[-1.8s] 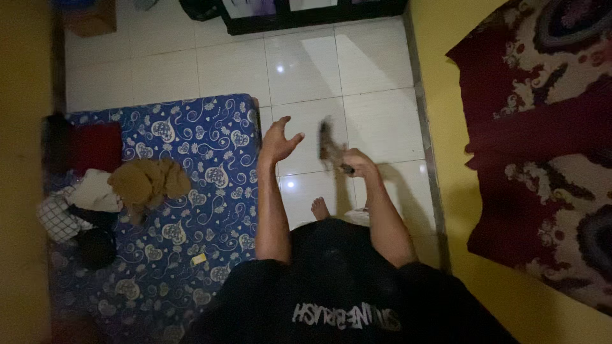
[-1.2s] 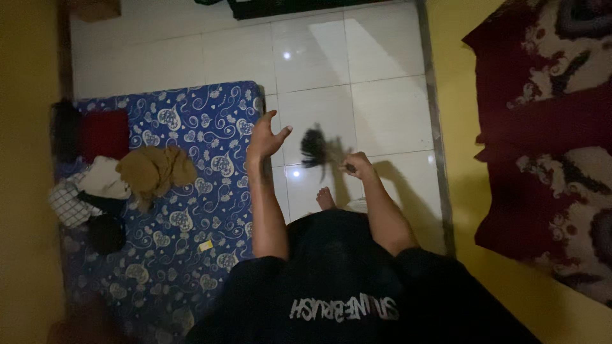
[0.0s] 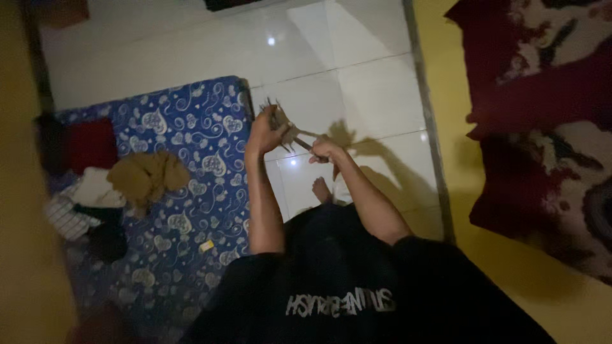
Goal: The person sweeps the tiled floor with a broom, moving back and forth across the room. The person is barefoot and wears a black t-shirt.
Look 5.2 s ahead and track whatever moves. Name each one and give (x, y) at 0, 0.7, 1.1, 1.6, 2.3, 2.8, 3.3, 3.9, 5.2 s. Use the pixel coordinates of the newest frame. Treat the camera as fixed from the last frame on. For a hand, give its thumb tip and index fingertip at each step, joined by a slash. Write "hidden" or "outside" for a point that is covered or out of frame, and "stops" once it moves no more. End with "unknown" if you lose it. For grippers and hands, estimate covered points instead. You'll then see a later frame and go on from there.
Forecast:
broom with dark bristles: (293, 137) (394, 112) (359, 90) (300, 94) (402, 55) (321, 46) (358, 36) outside outside
left hand: (289, 125)/(276, 107) (310, 89)/(295, 71) (296, 76)/(278, 60) (272, 76)/(251, 61) (306, 56)/(289, 43) (319, 24)/(302, 9) outside outside outside
right hand: (311, 151)/(311, 154) (368, 122)/(369, 122) (344, 102)/(346, 104) (319, 96)/(323, 100) (375, 77)/(380, 81) (344, 69)/(345, 69) (362, 44)/(363, 47) (360, 9)/(361, 12) (360, 8)/(362, 11)

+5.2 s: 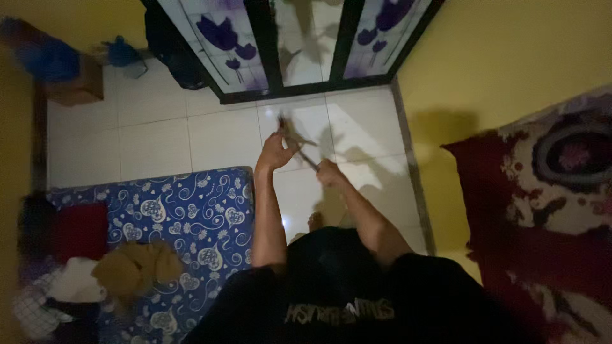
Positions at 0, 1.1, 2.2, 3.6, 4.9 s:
broom with dark bristles: (298, 150) (359, 147) (372, 152) (383, 153) (387, 149)
left hand: (299, 145)/(292, 137) (317, 139)/(304, 123) (301, 145)/(288, 128) (288, 152)/(274, 137) (292, 152)/(279, 136)
right hand: (319, 175)/(321, 178) (351, 169)/(351, 160) (345, 180)/(352, 179) (350, 167)/(356, 175) (349, 163)/(354, 167)

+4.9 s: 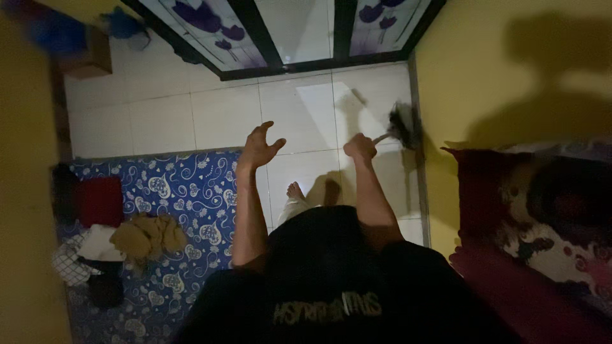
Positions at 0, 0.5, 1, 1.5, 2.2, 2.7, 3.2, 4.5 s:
broom with dark bristles: (392, 133) (323, 128) (346, 138) (382, 128) (316, 142) (392, 133) (318, 133) (324, 140)
left hand: (284, 141)/(270, 123) (279, 141)/(265, 123) (282, 141)/(269, 122) (287, 142)/(273, 123) (278, 144)/(263, 126) (284, 142)/(270, 124) (271, 134)/(256, 115) (265, 136)/(247, 116)
right hand: (350, 147)/(355, 151) (321, 147)/(332, 151) (354, 153)/(363, 153) (358, 148)/(361, 146) (336, 156)/(346, 156) (367, 148)/(374, 148) (339, 143)/(345, 147) (346, 142)/(345, 140)

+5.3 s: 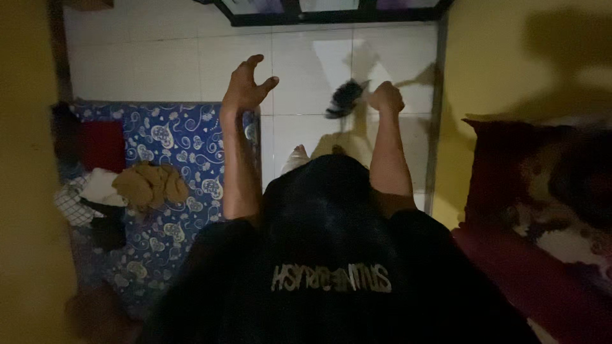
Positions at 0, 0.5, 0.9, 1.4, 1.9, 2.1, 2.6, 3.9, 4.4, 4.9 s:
broom with dark bristles: (356, 97) (355, 94) (292, 109) (368, 111) (390, 147) (389, 141) (315, 115) (347, 122) (331, 121) (411, 102)
left hand: (276, 80)/(259, 57) (283, 96)/(268, 73) (264, 114)/(248, 89) (277, 112)/(261, 89) (290, 115)/(274, 91) (289, 121)/(274, 97) (288, 121)/(274, 98) (287, 113)/(271, 89) (271, 113)/(253, 90) (286, 96)/(273, 73)
right hand: (376, 99)/(380, 100) (373, 106)/(379, 106) (334, 122)/(336, 115) (376, 133)/(381, 134) (386, 155)/(385, 157) (381, 144)/(381, 146) (346, 134)/(346, 136) (360, 134)/(369, 137) (359, 128)/(361, 133) (387, 114)/(396, 119)

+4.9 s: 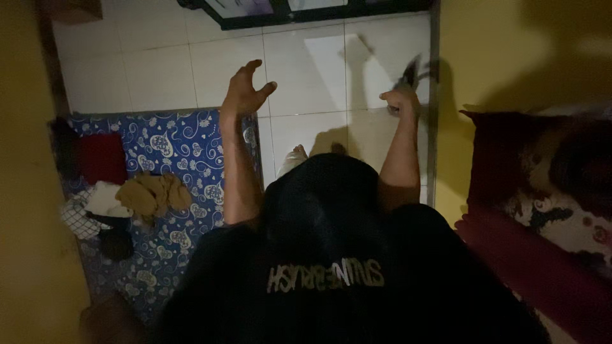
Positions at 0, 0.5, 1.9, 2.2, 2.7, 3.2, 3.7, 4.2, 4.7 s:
broom with dark bristles: (406, 82) (351, 55) (329, 45) (308, 52) (351, 71) (308, 75) (280, 108) (374, 117) (305, 106)
left hand: (274, 85)/(259, 61) (268, 69)/(253, 47) (258, 56)/(246, 43) (245, 55)/(235, 40) (236, 70)/(226, 52) (249, 104)/(238, 77) (257, 137)/(235, 108) (281, 144)/(262, 114) (284, 142)/(265, 111)
right hand: (382, 97)/(391, 101) (368, 80)/(369, 86) (349, 82)/(351, 84) (333, 81)/(336, 87) (352, 102)/(358, 102) (341, 134)/(344, 123) (320, 131)/(320, 124) (388, 154)/(388, 136) (337, 145)/(341, 141)

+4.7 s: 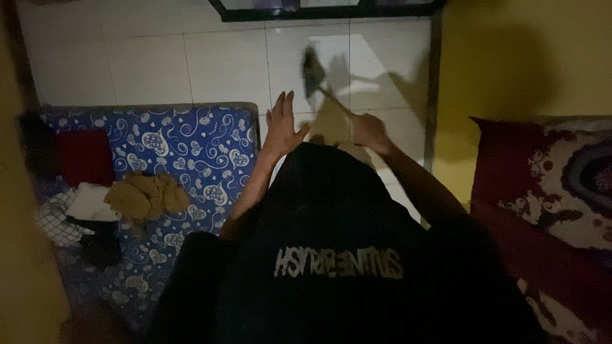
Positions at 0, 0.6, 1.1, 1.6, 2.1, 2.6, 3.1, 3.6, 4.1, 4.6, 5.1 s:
broom with dark bristles: (322, 89) (337, 95) (419, 109) (286, 75) (349, 80) (411, 88) (307, 91) (365, 82) (412, 59) (286, 87) (389, 98)
left hand: (307, 127)/(290, 92) (300, 129)/(282, 99) (319, 114)/(308, 79) (283, 123)/(262, 93) (291, 130)/(267, 106) (311, 106)/(295, 76) (303, 109)/(285, 86) (305, 113)/(289, 89) (315, 89)/(299, 63) (291, 111)/(270, 89) (298, 120)/(281, 97)
right hand: (353, 132)/(357, 128) (371, 124)/(376, 125) (422, 131)/(428, 128) (329, 108)/(322, 96) (404, 96)/(402, 89) (437, 103)/(423, 86) (343, 112)/(345, 112) (399, 100)/(403, 102) (396, 95)/(400, 94) (341, 100)/(326, 95) (417, 121)/(417, 121)

